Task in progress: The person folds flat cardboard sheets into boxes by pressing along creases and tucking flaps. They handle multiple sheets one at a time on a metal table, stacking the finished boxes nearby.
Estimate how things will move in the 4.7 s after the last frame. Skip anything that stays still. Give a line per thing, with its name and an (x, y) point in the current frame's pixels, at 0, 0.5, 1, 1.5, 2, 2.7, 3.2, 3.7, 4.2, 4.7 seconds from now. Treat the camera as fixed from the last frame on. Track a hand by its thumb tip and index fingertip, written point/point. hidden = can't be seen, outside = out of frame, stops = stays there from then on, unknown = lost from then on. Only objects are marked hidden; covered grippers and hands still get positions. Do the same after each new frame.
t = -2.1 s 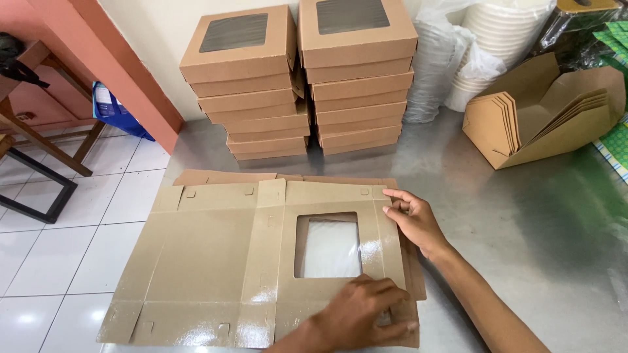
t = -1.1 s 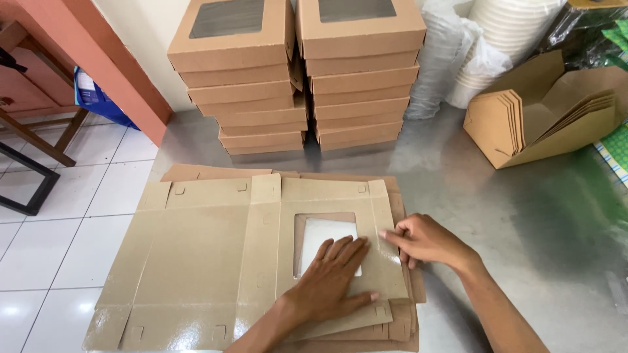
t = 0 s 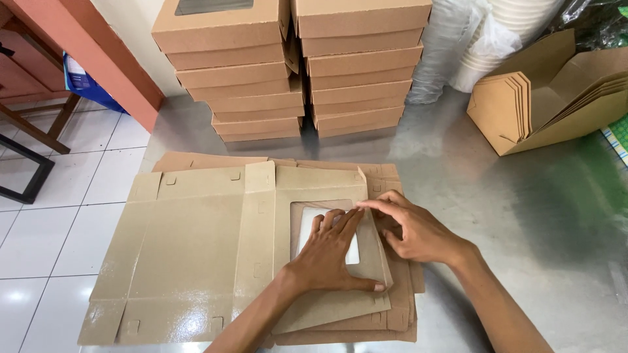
left hand: (383, 291)/(364, 205) (394, 304)/(355, 196) (396, 299)/(359, 203) (380, 286)/(365, 202) (365, 272)/(359, 212) (363, 275)/(360, 209) stops
right hand: (389, 235)/(355, 206) (386, 248)/(371, 186) (375, 255)/(359, 198) (367, 261)/(353, 214) (371, 285)/(368, 202) (359, 290)/(364, 197) (352, 290)/(361, 197) (366, 286)/(362, 201) (351, 290)/(360, 199) (374, 287)/(362, 204)

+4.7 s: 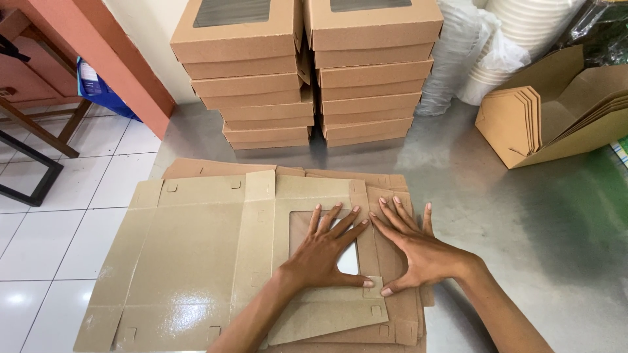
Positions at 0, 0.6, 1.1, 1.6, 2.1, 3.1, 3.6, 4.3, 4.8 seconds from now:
flat cardboard box blank with window: (253, 254) (254, 254) (251, 256) (248, 243) (251, 240) (250, 257) (247, 250) stops
left hand: (371, 288)/(369, 219) (370, 286)/(369, 219) (371, 292)/(370, 220) (362, 272)/(370, 224) (366, 271)/(365, 177) (364, 306)/(364, 226) stops
right hand: (382, 298)/(371, 213) (359, 298)/(369, 210) (372, 298)/(370, 212) (357, 296)/(369, 210) (360, 296)/(370, 209) (373, 210)/(371, 183) (362, 212)/(366, 181) (368, 212)/(367, 183) (361, 212)/(367, 182)

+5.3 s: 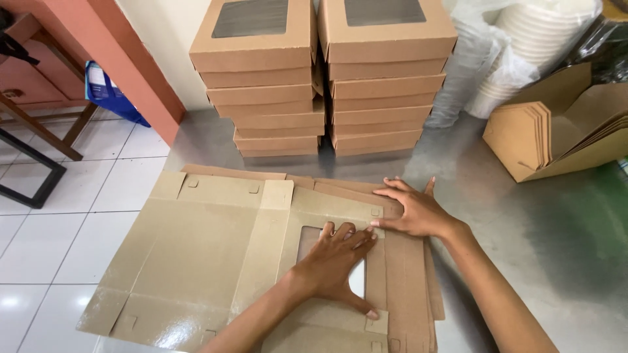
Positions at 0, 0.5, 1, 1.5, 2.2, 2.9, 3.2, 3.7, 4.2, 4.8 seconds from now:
left hand: (374, 323)/(373, 237) (375, 322)/(376, 236) (375, 323)/(374, 238) (376, 321)/(376, 238) (374, 323)/(373, 238) (389, 327)/(386, 329) (404, 345)/(392, 347) outside/(408, 344) (402, 342)/(409, 345) (415, 340)/(408, 332)
right hand: (371, 225)/(372, 193) (381, 223)/(378, 191) (363, 222)/(374, 193) (380, 223)/(378, 195) (364, 222)/(371, 191) (397, 205)/(421, 229) (380, 215)/(410, 243) (401, 218)/(405, 232) (406, 226)/(407, 225) (405, 221)/(407, 225)

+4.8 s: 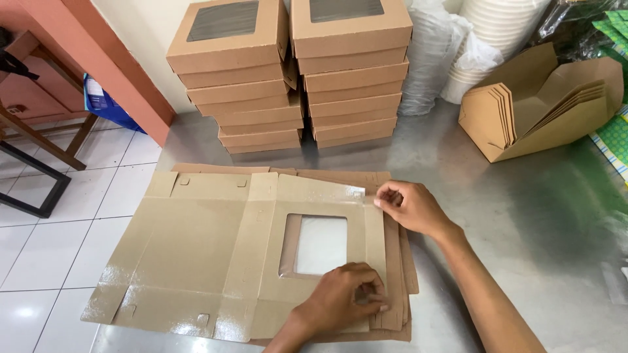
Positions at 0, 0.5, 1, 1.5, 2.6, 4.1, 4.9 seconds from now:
flat cardboard box blank with window: (246, 250) (265, 251) (277, 245) (269, 238) stops
left hand: (384, 308)/(378, 301) (413, 289)/(405, 283) (358, 310)/(358, 275) (336, 252)/(339, 257) (333, 242)/(319, 225) (331, 243)/(318, 227) (327, 236)/(319, 226)
right hand: (377, 202)/(379, 205) (385, 190)/(384, 177) (393, 195)/(388, 185) (389, 248)/(390, 250) (362, 264)/(368, 221) (373, 258)/(392, 191) (316, 265)/(323, 188)

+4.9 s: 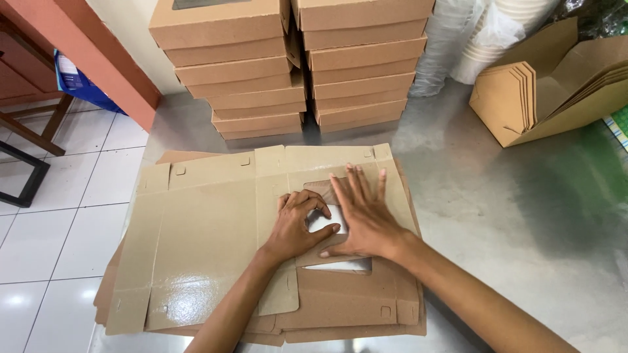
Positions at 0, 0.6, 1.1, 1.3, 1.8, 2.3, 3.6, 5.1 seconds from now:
flat cardboard box blank with window: (270, 231) (269, 233) (268, 244) (268, 251) (271, 251) (271, 255) (266, 252) (265, 252)
left hand: (336, 229)/(326, 218) (336, 247)/(330, 241) (335, 294)/(335, 300) (334, 318)/(338, 319) (344, 247)/(343, 216) (351, 246)/(348, 211) (351, 249)/(343, 218) (354, 254)/(340, 218)
right hand: (326, 260)/(332, 178) (329, 255)/(334, 194) (380, 179)/(382, 167) (377, 195)/(371, 181) (376, 202)/(380, 204) (385, 207)/(382, 209) (388, 191)/(407, 214) (303, 206)/(315, 167)

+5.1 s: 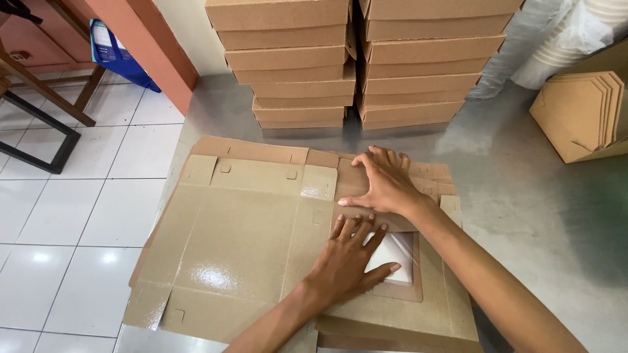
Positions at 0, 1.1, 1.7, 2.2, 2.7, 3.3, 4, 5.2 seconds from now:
flat cardboard box blank with window: (299, 251) (305, 253) (305, 252) (302, 254) (300, 253) (300, 256) (308, 227) (312, 278)
left hand: (397, 266)/(383, 225) (394, 260)/(385, 225) (393, 263)/(385, 225) (394, 262)/(382, 225) (385, 256)/(382, 227) (365, 240)/(368, 214) (359, 133)/(335, 147) (369, 345)/(377, 346)
right hand: (340, 206)/(356, 167) (415, 216)/(441, 155) (424, 214)/(455, 152) (367, 210)/(386, 145) (340, 205)/(353, 153) (419, 239)/(424, 212) (416, 323)/(393, 304) (449, 153)/(413, 176)

